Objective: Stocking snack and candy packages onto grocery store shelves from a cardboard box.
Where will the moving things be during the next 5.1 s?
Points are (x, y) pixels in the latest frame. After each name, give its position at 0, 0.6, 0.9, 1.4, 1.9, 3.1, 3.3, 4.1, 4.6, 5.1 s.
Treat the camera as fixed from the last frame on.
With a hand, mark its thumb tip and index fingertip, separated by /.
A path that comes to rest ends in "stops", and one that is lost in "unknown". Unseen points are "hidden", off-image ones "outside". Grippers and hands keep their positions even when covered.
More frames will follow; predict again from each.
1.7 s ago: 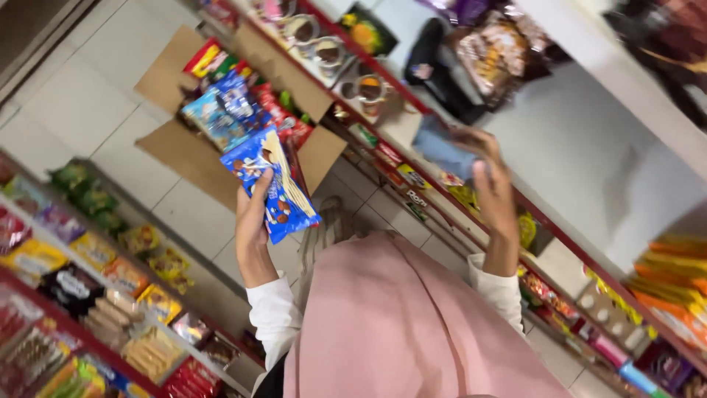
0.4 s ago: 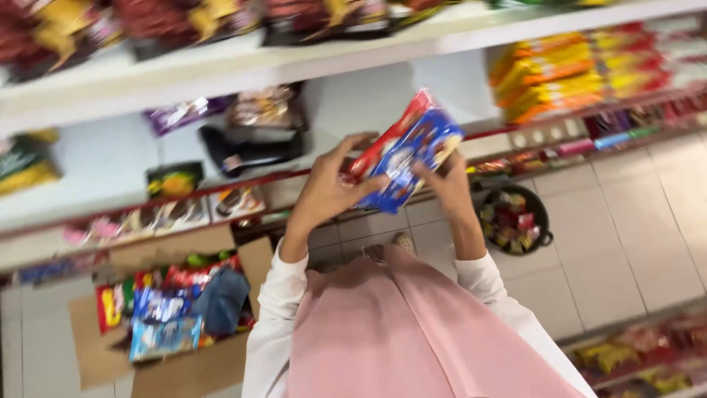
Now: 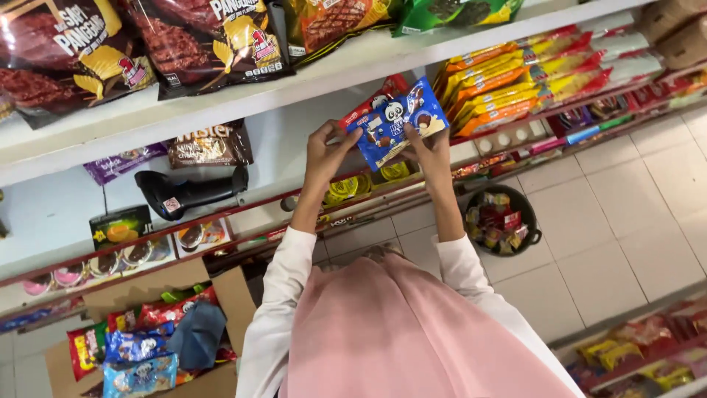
dark blue Hello Panda packet: (395, 122) (399, 106) (402, 106) (408, 106) (402, 106) (333, 112) hidden hidden hidden hidden
red Hello Panda packet: (373, 106) (348, 121) (337, 124) (334, 125) (325, 125) (287, 121) hidden hidden hidden hidden
dark blue Hello Panda packet: (137, 345) (137, 345) (137, 345) (137, 345) (137, 345) (137, 345) (137, 345) (137, 345) (133, 335) (112, 358)
left hand: (356, 131)/(351, 131) (341, 121)/(330, 101) (365, 127)/(354, 100) (363, 127)/(349, 100) (369, 125)/(357, 97) outside outside outside outside/(94, 391) (83, 381)/(60, 372)
right hand: (412, 128)/(418, 117) (409, 132)/(456, 93) (386, 133)/(382, 98) (376, 123)/(388, 88) (388, 124)/(388, 91) (318, 213)/(337, 195) (257, 345)/(264, 331) (124, 378)/(118, 357) (117, 357)/(122, 339) (107, 371)/(107, 359)

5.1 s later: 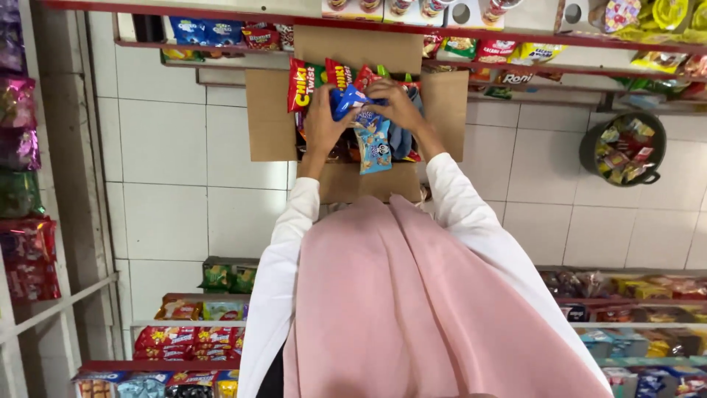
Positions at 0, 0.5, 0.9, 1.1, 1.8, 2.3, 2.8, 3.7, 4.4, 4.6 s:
blue-grey cloth: (404, 130) (401, 114) (426, 115) (460, 104) (478, 99) (455, 128) (439, 143) (392, 133) (378, 132) (369, 157)
dark blue Hello Panda packet: (351, 102) (348, 112) (335, 112) (349, 103) (408, 141) (415, 142) (385, 137) (361, 139) (340, 139) (336, 142)
left hand: (360, 109)/(334, 88) (338, 107)/(327, 101) (302, 117)/(315, 107) (319, 112)/(334, 98) (383, 152)/(405, 124) (394, 150)/(418, 124) (347, 134)/(361, 116) (347, 128)/(366, 114) (318, 121)/(346, 104) (309, 128)/(334, 105)
right hand: (365, 111)/(365, 99) (393, 115)/(415, 105) (436, 111)/(439, 103) (463, 105)/(466, 97) (497, 93)/(506, 88) (457, 146)/(472, 126) (463, 125)/(443, 111) (381, 153)/(380, 129) (387, 154)/(374, 127) (385, 176)/(365, 155)

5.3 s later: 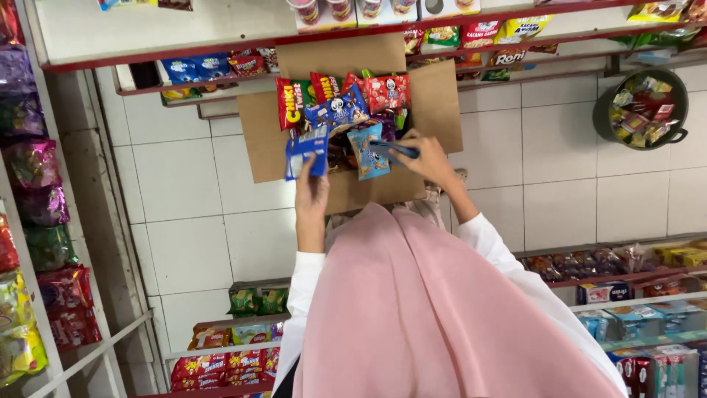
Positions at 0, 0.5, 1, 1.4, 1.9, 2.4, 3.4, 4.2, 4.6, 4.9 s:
blue-grey cloth: (393, 148) (358, 111) (359, 135) stops
dark blue Hello Panda packet: (307, 151) (350, 162) (472, 91) (518, 86) (472, 90) (454, 84) (406, 137) (594, 89) outside outside
black barcode scanner: hidden hidden outside outside outside (542, 131) outside outside stops
left hand: (309, 159)/(310, 152) (352, 180)/(349, 166) (432, 110)/(426, 91) (475, 114)/(463, 80) (443, 130)/(433, 93) (420, 125)/(415, 87) (378, 153)/(372, 144) (538, 73)/(529, 81) (685, 111)/(666, 80) outside
right hand: (392, 151)/(395, 143) (375, 106)/(365, 87) (495, 66)/(489, 40) outside (629, 8)/outside (547, 156)/(543, 141) outside (616, 78)/(598, 61) outside outside

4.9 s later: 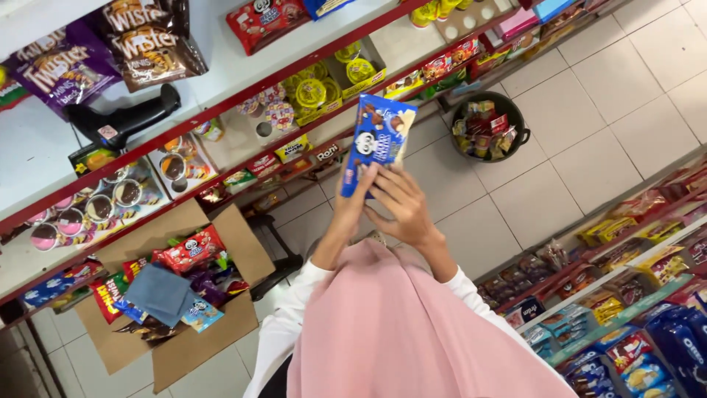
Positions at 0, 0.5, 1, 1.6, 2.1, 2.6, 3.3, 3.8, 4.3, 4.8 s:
blue-grey cloth: (159, 293) (159, 293) (159, 293) (159, 293) (159, 293) (159, 293) (159, 293) (159, 293) (171, 311) (238, 265)
dark blue Hello Panda packet: (378, 144) (401, 116) outside outside outside outside (326, 20) stops
left hand: (373, 171)/(367, 151) (382, 138)/(375, 132) (371, 13)/outside outside (386, 5)/outside (385, 3)/outside (326, 257)/(319, 257) (279, 365)/(277, 363) (243, 386)/(243, 383) (185, 358)/(188, 354)
right hand: (371, 206)/(370, 185) (430, 137)/(436, 111) (439, 7)/outside (408, 8)/outside (402, 6)/outside (401, 4)/outside (366, 72)/(368, 46) (276, 211)/(265, 188) (160, 296)/(140, 276) (239, 246)/(233, 233)

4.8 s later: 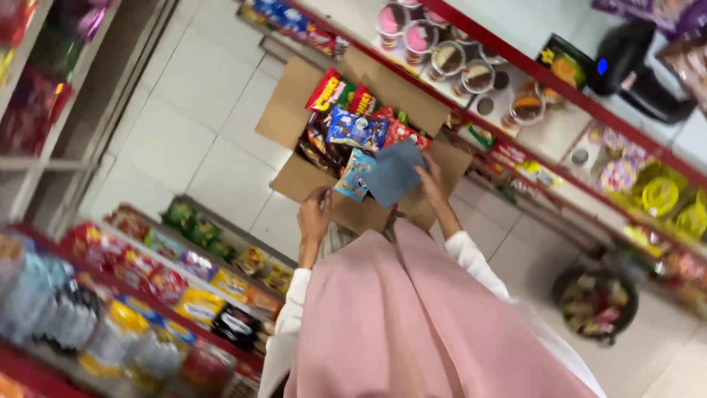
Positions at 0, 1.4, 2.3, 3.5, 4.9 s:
blue-grey cloth: (394, 172) (448, 172) stops
dark blue Hello Panda packet: (357, 129) (384, 157) (433, 209) (646, 302) outside
left hand: (329, 191)/(328, 189) (362, 143)/(368, 149) (419, 225)/(422, 207) (623, 301)/(617, 290) outside
right hand: (414, 165)/(418, 151) (428, 148)/(420, 154) (434, 228)/(440, 226) (639, 316)/(649, 311) outside

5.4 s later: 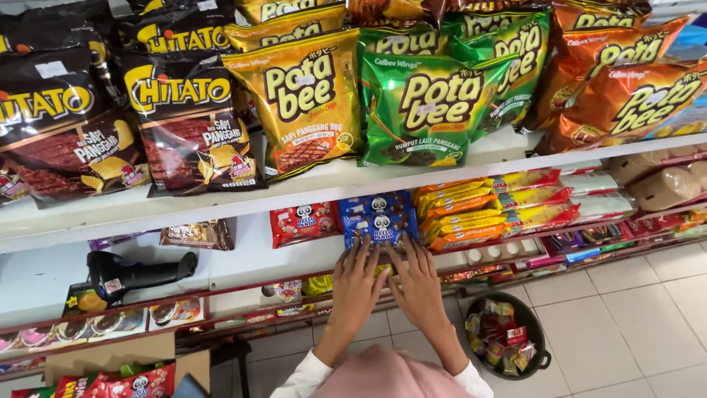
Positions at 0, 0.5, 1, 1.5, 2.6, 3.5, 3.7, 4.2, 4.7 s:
dark blue Hello Panda packet: (379, 227) (379, 226) (373, 225) (349, 224) hidden hidden hidden hidden hidden
black barcode scanner: (138, 273) (138, 273) (138, 273) (138, 273) (138, 273) (138, 273) (138, 273) (178, 266) outside
left hand: (387, 270)/(377, 247) (385, 265)/(376, 243) (378, 261)/(370, 244) (330, 327)/(313, 308) outside outside outside outside outside
right hand: (389, 276)/(390, 243) (386, 272)/(389, 238) (378, 267)/(381, 238) (361, 271)/(364, 255) outside outside (121, 368)/(112, 350) (174, 302)/(157, 284) outside

